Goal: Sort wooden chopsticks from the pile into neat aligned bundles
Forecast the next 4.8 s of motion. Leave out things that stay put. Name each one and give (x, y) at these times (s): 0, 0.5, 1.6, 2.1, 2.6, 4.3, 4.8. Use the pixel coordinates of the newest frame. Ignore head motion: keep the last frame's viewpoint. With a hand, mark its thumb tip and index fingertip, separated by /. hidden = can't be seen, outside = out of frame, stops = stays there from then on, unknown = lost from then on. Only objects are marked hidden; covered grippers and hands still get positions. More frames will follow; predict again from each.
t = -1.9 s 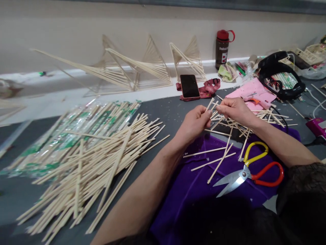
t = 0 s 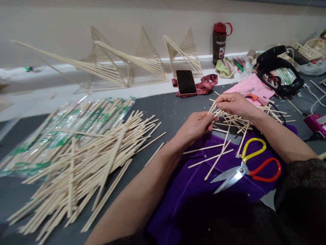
right hand: (217, 106)/(215, 108) (219, 104)/(217, 106) (237, 76)/(236, 77) (253, 100)/(250, 100) (223, 152)/(220, 150) (227, 104)/(224, 105) (233, 112)/(225, 100)

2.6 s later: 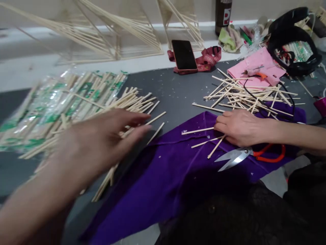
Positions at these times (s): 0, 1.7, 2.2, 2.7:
thick bundle of wooden chopsticks: hidden (227, 77) (230, 83) (235, 70)
right hand: (226, 133)/(222, 131) (232, 81)/(228, 82) (237, 92)/(229, 78) (244, 80)/(240, 74)

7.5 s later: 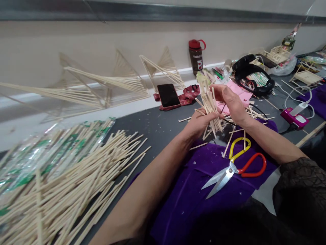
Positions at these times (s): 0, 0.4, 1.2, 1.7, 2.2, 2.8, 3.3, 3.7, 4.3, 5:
thick bundle of wooden chopsticks: (210, 105) (189, 104) (167, 108) (180, 107) (175, 106) (168, 105) (159, 106) (174, 106) (174, 108) (169, 108)
left hand: (220, 114)/(220, 112) (195, 96)/(195, 98) (161, 90)/(165, 95) (176, 93)/(180, 97) (172, 95)/(175, 98) (161, 87)/(167, 98) (143, 92)/(146, 98) (162, 95)/(170, 98) (163, 91)/(171, 99) (168, 91)/(169, 97)

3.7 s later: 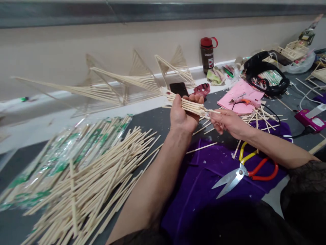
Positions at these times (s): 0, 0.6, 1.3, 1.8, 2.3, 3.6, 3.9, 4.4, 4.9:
thick bundle of wooden chopsticks: (187, 105) (188, 108) (183, 107) (197, 110) (177, 109) (167, 109) (169, 109) (175, 111) (175, 113)
left hand: (176, 94)/(184, 97) (177, 91)/(186, 98) (182, 90)/(184, 96) (201, 98)/(204, 104) (179, 90)/(179, 98) (152, 91)/(159, 97) (159, 93)/(165, 99) (170, 96)/(177, 103) (167, 90)/(172, 99)
right hand: (207, 113)/(212, 121) (206, 122)/(211, 127) (224, 105)/(226, 112) (209, 116)/(219, 123) (212, 136)/(221, 140) (201, 125)/(203, 126) (196, 121)/(197, 124) (197, 123)/(203, 124) (198, 135)/(211, 139)

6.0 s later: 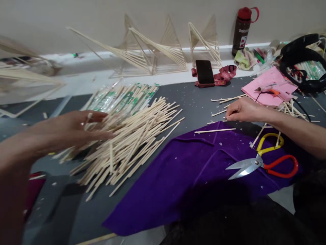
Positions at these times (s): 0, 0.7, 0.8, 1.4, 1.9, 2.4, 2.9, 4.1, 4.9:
loose bundle of wooden chopsticks: hidden hidden hidden (226, 98) (232, 104) (241, 103) (225, 107) (238, 93) (236, 92)
left hand: (122, 130)/(105, 120) (121, 105)/(122, 97) (149, 103)/(155, 100) (229, 86)/(229, 92) (243, 105)/(233, 101) (240, 111)/(237, 107) (226, 109)/(225, 111) (245, 86)/(246, 92) (243, 87)/(247, 92)
right hand: (228, 119)/(229, 122) (212, 109)/(211, 112) (213, 97)/(213, 99) (240, 81)/(243, 85) (257, 87)/(253, 84) (253, 88)/(251, 86) (255, 88)/(253, 85) (252, 86)/(250, 85) (259, 79)/(260, 84)

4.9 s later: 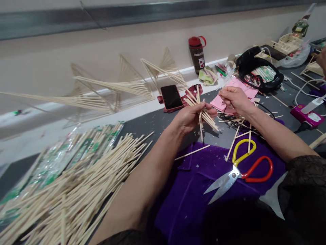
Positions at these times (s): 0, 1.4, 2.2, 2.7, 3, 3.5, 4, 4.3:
loose bundle of wooden chopsticks: (201, 111) (183, 105) (173, 86) (175, 84) (166, 79) (170, 89) (174, 88) (166, 83)
left hand: (206, 105)/(211, 108) (175, 90)/(183, 97) (172, 75)/(189, 96) (165, 71)/(189, 88) (157, 66)/(181, 88) (156, 75)/(182, 91) (166, 77)/(190, 91) (158, 70)/(180, 94)
right hand: (217, 95)/(220, 98) (201, 120)/(208, 126) (208, 116)/(208, 120) (208, 116)/(206, 118) (210, 117)/(207, 119) (206, 119)/(205, 123) (208, 120)/(206, 125) (206, 122)/(204, 127)

